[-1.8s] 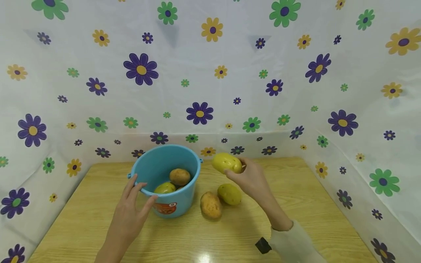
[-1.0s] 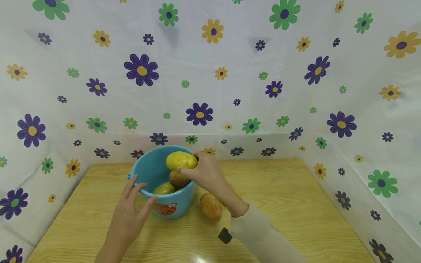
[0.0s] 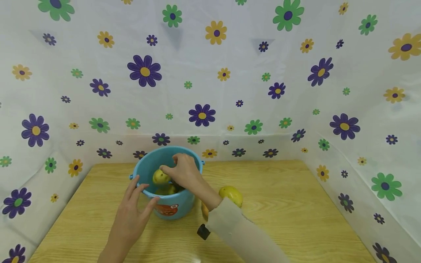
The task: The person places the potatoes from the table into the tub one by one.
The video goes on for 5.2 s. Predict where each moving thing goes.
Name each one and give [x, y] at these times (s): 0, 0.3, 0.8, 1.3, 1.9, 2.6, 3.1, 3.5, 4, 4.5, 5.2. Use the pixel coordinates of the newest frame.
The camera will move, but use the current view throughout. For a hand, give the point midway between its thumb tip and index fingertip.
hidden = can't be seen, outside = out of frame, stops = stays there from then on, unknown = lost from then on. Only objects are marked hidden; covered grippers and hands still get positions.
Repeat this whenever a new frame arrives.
right hand: [170, 167] [170, 162] [171, 162] [184, 160] [206, 161] [228, 169] [238, 177] [242, 183] [243, 191] [241, 196] [236, 197]

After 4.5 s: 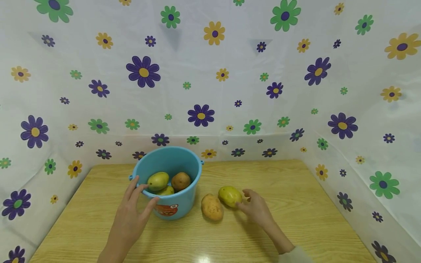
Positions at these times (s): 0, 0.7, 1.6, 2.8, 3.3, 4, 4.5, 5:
yellow-green potato: [230, 196] [230, 196] [231, 196] [235, 191] [238, 180] [229, 169] [209, 163] [185, 171]
right hand: [240, 196] [235, 196] [235, 197] [238, 191] [242, 181] [234, 170] [215, 164] [192, 170]

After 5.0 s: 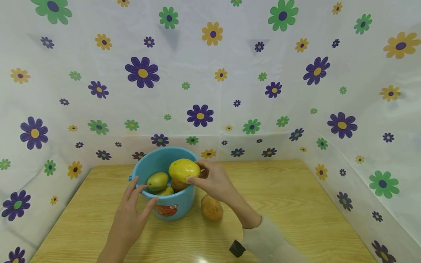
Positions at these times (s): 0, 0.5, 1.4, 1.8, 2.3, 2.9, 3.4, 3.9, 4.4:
yellow-green potato: [184, 171] [180, 177] [162, 192] stops
right hand: [191, 170] [188, 170] [195, 170] [205, 170] [215, 175] [222, 184] [222, 195] [221, 202] [218, 205]

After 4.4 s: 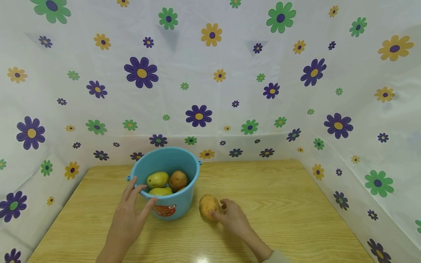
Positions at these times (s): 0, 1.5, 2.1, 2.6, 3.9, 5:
orange-brown potato: [210, 207] [209, 208] [214, 205] [218, 200] [211, 169] [183, 166]
right hand: [216, 205] [212, 206] [218, 204] [220, 200] [213, 169] [187, 165]

